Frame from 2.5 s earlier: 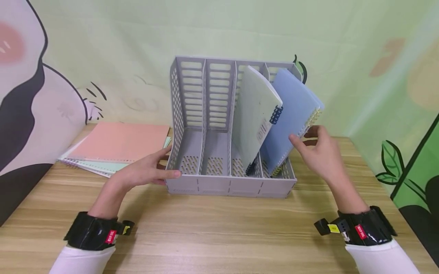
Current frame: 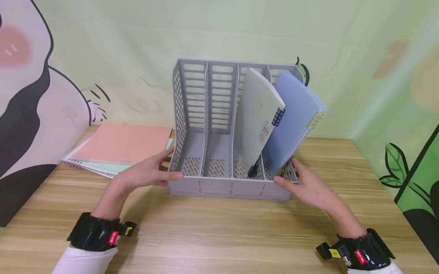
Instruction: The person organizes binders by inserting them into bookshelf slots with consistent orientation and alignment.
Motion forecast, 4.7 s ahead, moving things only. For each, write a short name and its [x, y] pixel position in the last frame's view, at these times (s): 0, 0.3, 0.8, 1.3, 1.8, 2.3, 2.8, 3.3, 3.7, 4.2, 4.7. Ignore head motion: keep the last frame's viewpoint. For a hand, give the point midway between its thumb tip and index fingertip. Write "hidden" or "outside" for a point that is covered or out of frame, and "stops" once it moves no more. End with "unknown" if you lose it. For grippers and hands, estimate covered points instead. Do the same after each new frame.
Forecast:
left hand: [181, 158] [180, 158] [181, 158] [180, 159] [180, 159] [174, 165] [168, 165] [163, 161] [155, 159] [148, 162] [148, 163]

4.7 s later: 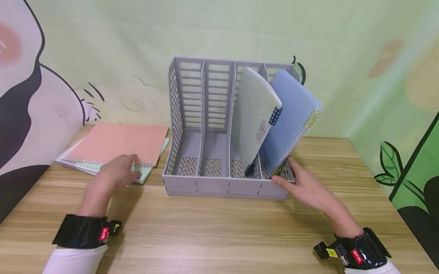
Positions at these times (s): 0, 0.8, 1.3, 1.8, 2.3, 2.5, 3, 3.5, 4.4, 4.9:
pink spiral notebook: [119, 143] [120, 146] [120, 146] [120, 146] [120, 146] [120, 146] [121, 147] [122, 150] stops
left hand: [144, 163] [146, 167] [143, 168] [143, 168] [143, 169] [143, 169] [143, 169] [142, 171] stops

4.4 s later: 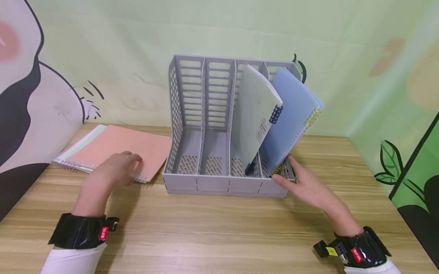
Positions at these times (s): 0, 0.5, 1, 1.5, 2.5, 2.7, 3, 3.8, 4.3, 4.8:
pink spiral notebook: [123, 150] [123, 150] [123, 151] [123, 151] [122, 148] [122, 147] [121, 145] [120, 139] [123, 137] [130, 135]
left hand: [141, 170] [142, 172] [143, 173] [144, 171] [143, 163] [142, 161] [141, 157] [134, 151] [133, 146] [132, 139]

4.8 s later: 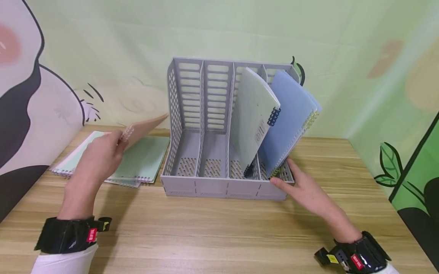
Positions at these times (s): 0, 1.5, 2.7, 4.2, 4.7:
pink spiral notebook: [129, 137] [129, 129] [130, 124] [129, 119] [127, 118]
left hand: [131, 141] [127, 133] [127, 126] [118, 121] [114, 120]

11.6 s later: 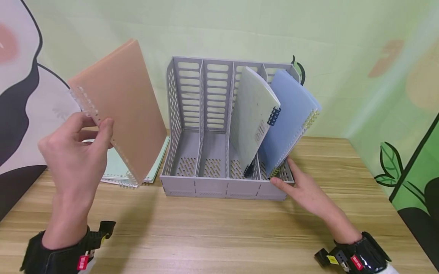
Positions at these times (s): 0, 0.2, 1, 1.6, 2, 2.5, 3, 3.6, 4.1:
pink spiral notebook: [124, 109] [124, 107] [122, 104] [120, 102] [113, 102] [120, 101] [127, 101] [137, 101] [153, 103]
left hand: [113, 117] [113, 120] [112, 123] [109, 126] [104, 127] [107, 129] [113, 129] [125, 130] [138, 127]

